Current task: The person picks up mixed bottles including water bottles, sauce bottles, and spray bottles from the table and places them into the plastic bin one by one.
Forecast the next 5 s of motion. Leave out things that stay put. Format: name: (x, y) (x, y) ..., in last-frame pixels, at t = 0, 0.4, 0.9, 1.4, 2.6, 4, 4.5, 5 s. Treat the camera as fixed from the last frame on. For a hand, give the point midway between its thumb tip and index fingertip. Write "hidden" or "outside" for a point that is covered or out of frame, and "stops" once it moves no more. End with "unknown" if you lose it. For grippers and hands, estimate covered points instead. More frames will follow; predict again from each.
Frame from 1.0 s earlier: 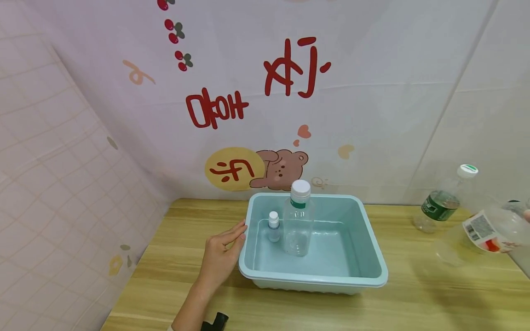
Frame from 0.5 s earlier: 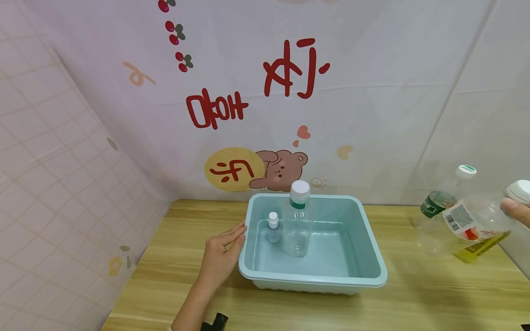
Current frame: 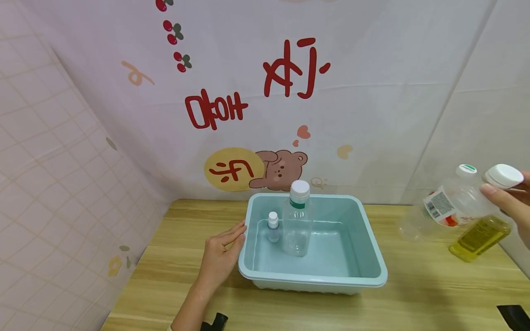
clear water bottle with red and white label: hidden (435, 194) (410, 183) (383, 182) (341, 207) (332, 224) stops

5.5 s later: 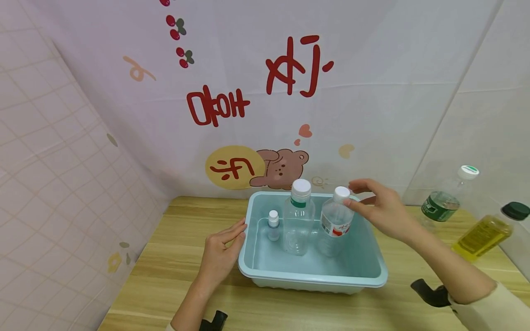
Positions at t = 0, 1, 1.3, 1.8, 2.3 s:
right hand: (348, 195) (374, 189) (387, 193) (413, 193) (452, 194)

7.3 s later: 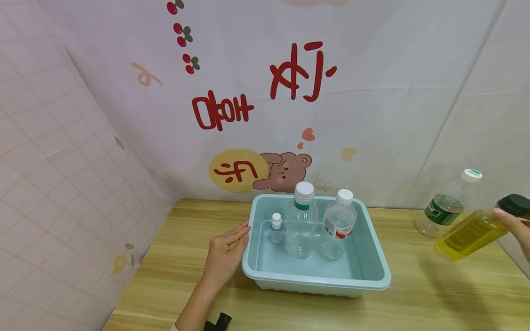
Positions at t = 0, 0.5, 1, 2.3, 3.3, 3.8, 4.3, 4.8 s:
yellow liquid bottle with dark cap: hidden (470, 228) (463, 221) (399, 216) (347, 225) (327, 229) (307, 235) (291, 238)

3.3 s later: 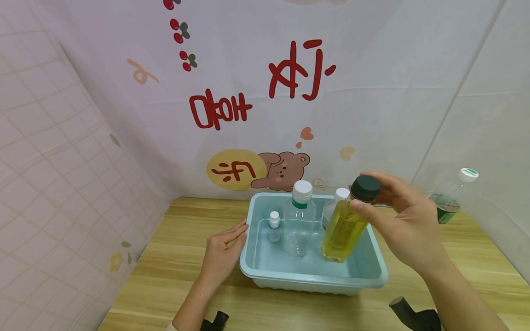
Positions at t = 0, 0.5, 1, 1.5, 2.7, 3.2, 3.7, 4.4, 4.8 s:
yellow liquid bottle with dark cap: (347, 225) (327, 230) (307, 235) (291, 238) (276, 245) stops
right hand: (359, 196) (335, 201) (308, 209) (287, 214) (269, 227) (269, 230) (270, 234) (273, 228) (281, 222)

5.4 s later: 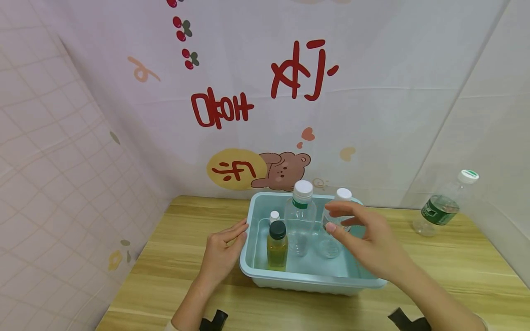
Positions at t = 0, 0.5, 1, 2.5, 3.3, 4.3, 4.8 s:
right hand: (328, 220) (360, 221) (394, 215) (454, 178) (466, 177) (470, 183) (470, 185)

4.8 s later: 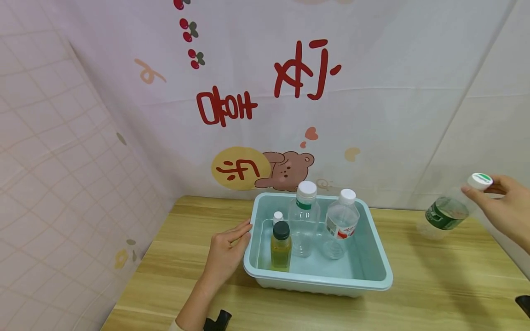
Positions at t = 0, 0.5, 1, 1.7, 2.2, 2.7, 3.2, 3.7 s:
clear water bottle with wide green label: (449, 211) (440, 211) (436, 210) (435, 209) (431, 202) (414, 204) (387, 212) (361, 226)
right hand: (478, 187) (471, 185) (470, 185) (476, 174) (475, 163) (453, 167) (419, 181) (380, 201)

